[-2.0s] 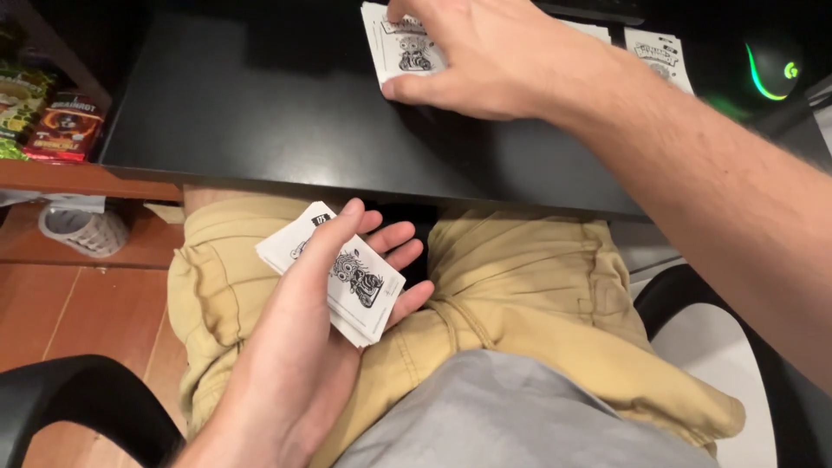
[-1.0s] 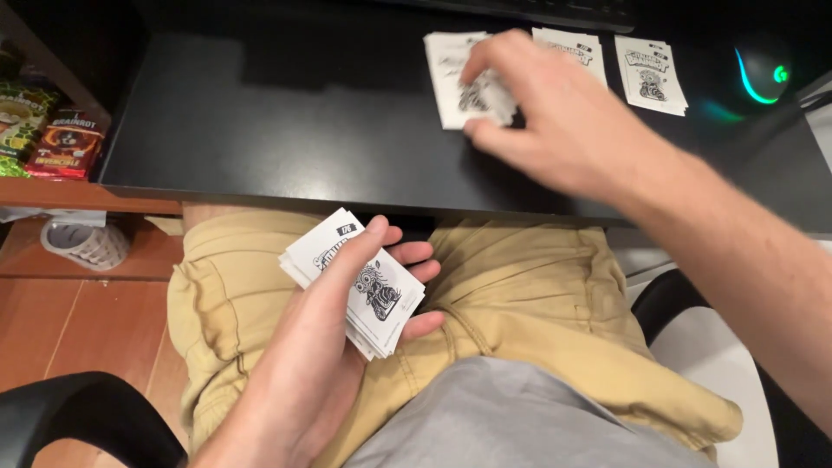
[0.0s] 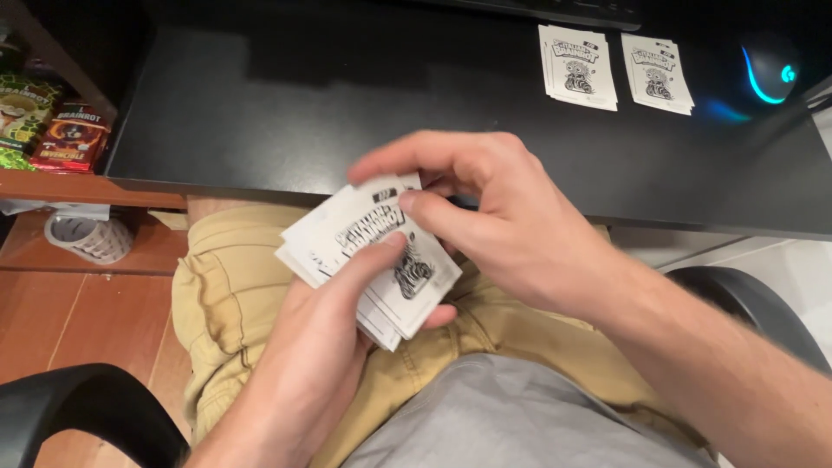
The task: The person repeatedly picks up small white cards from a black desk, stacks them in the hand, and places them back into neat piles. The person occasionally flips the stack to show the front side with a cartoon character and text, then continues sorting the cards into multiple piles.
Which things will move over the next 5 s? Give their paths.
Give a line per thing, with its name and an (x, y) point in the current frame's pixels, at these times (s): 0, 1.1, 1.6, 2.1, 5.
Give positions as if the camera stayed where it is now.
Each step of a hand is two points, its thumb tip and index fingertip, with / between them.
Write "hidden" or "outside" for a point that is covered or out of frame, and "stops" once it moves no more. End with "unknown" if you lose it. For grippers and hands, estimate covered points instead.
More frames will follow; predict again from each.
stack of white cards: (358, 270) (375, 267) (357, 277) (367, 261) (482, 257)
small pile of white cards: (577, 68) (386, 261) hidden hidden hidden
small pile of white cards: (657, 74) (657, 74) (644, 71) (377, 258) hidden
left hand: (397, 233)/(408, 207) (396, 240)/(408, 225) (397, 241)/(401, 230) (417, 249)/(428, 218) (488, 243)/(503, 242)
right hand: (410, 194)/(351, 185) (435, 230)/(415, 160) (611, 102)/(628, 54) (391, 313)/(379, 183) unknown

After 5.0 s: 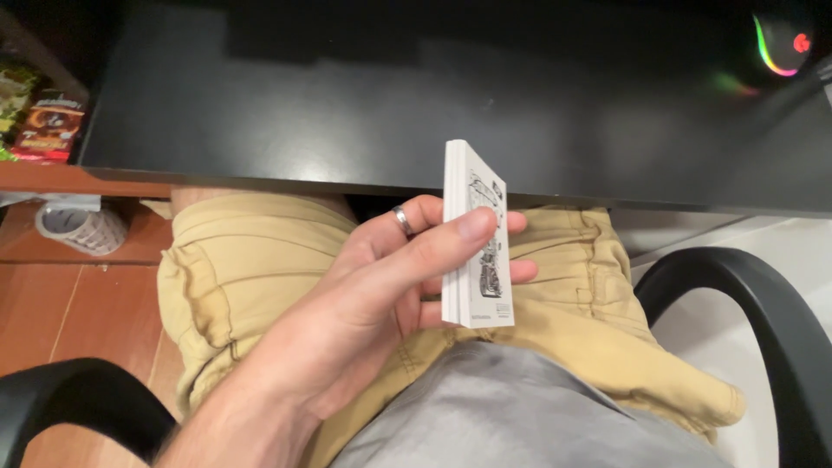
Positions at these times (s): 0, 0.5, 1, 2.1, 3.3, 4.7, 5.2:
stack of white cards: (477, 237) (485, 239) (444, 189) (477, 185) (493, 177) (469, 216) (486, 230)
tan rubber band: hidden hidden (709, 26) (581, 111) (444, 167) (466, 236) (489, 255)
left hand: (483, 221)/(500, 220) (492, 234)/(490, 224) (421, 141)/(465, 116) (466, 130)/(527, 123) (426, 131)/(492, 175) (479, 189)/(495, 195) (501, 205)/(460, 231)

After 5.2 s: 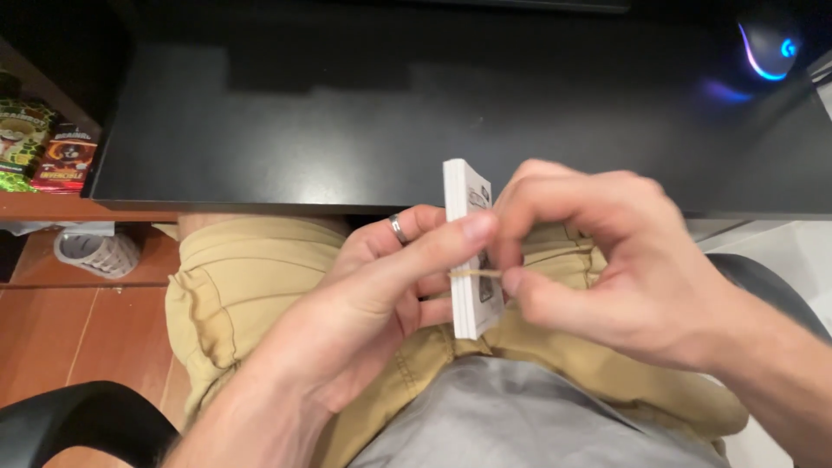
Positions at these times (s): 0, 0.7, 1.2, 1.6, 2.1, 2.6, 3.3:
stack of white cards: (473, 250) (512, 192) (557, 245) (549, 208) (564, 243) (553, 235) (468, 216)
tan rubber band: (477, 273) (605, 158) (643, 203) (631, 182) (619, 238) (557, 228) (483, 216)
left hand: (487, 225)/(449, 250) (566, 243)/(489, 206) (548, 305)/(553, 243) (502, 245)/(535, 223) (508, 266)/(551, 242) (525, 257)/(552, 220) (451, 159)/(516, 185)
right hand: (516, 270)/(507, 281) (663, 130)/(607, 38) (682, 154)/(570, 253) (661, 132)/(486, 173) (598, 203)/(478, 193) (584, 177)/(521, 173) (448, 313)/(436, 104)

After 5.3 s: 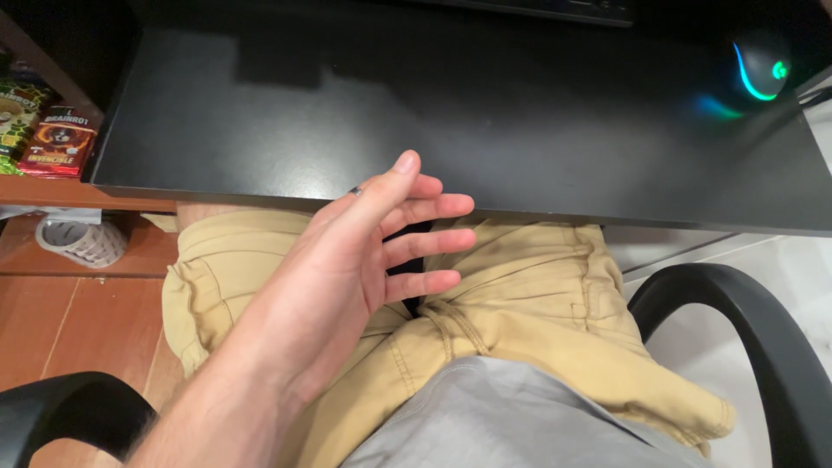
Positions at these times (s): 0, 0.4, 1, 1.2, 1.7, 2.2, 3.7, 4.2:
deck of white numbered cards: hidden hidden (457, 180) (460, 156) (508, 129) (432, 196) (303, 132) (368, 157)
white cartoon card: hidden hidden hidden hidden hidden hidden (346, 126) (495, 134)
left hand: (411, 158)/(451, 199) (378, 138)/(435, 178) (471, 139)/(499, 162) (479, 141)/(468, 188) (430, 175)/(436, 224) (463, 176)/(507, 214) (345, 127)/(333, 98) (413, 172)/(411, 142)

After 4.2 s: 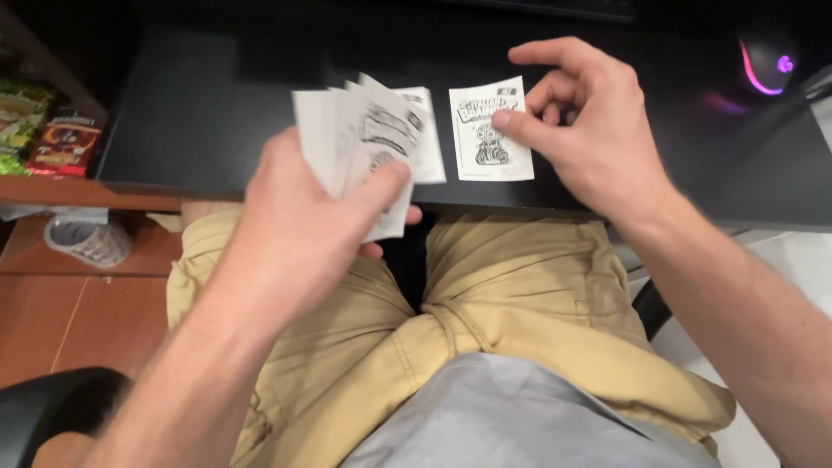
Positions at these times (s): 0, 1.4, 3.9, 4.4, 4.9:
deck of white numbered cards: (361, 153) (236, 119) outside (313, 17) (317, 39)
white cartoon card: hidden (301, 110) (551, 41) stops
white cartoon card: hidden hidden outside (345, 4) (356, 24)
left hand: (405, 167)/(405, 138) (301, 108)/(288, 86) outside (358, 4)/(377, 22) (362, 28)/(369, 32)
right hand: (492, 117)/(506, 65) (377, 21)/(396, 23) unknown

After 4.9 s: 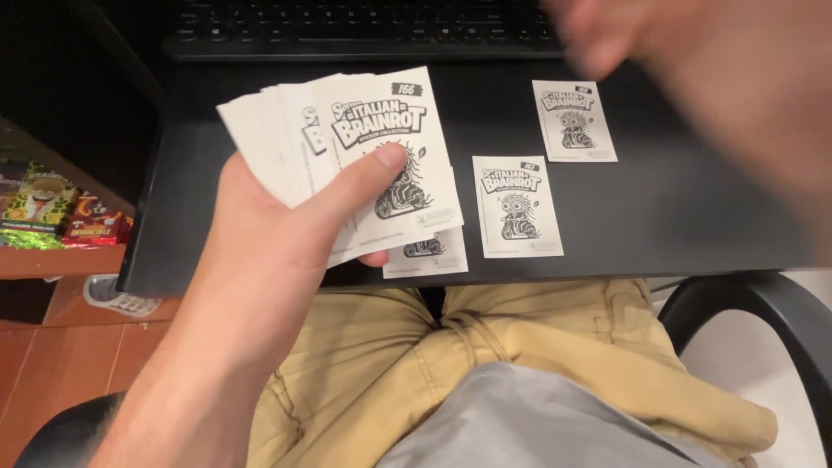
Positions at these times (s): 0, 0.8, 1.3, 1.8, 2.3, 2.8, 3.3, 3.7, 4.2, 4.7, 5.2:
deck of white numbered cards: (351, 162) (270, 160) (343, 139) (297, 124) (319, 151) (325, 154) (383, 119) (408, 157) (381, 168) (409, 180) (459, 205)
white cartoon card: (393, 159) (405, 128) (445, 134) stops
white cartoon card: hidden (296, 168) (389, 139) (630, 186) (619, 207) (613, 206) (613, 206) (613, 206) (613, 206) (613, 206) hidden
white cartoon card: hidden hidden hidden hidden hidden hidden hidden (449, 171) (500, 90) (501, 95) (502, 103)
white cartoon card: hidden hidden hidden hidden hidden hidden hidden hidden (429, 169) (532, 145) (616, 202)
left hand: (397, 154)/(400, 142) (306, 159)/(310, 157) (393, 139)/(382, 109) (339, 151)/(343, 125) (311, 169)/(316, 133) (330, 167)/(334, 132) (381, 143)/(396, 106) (481, 166)/(469, 128) (431, 161)/(412, 124) (454, 179)/(451, 143) (503, 208)/(477, 172)

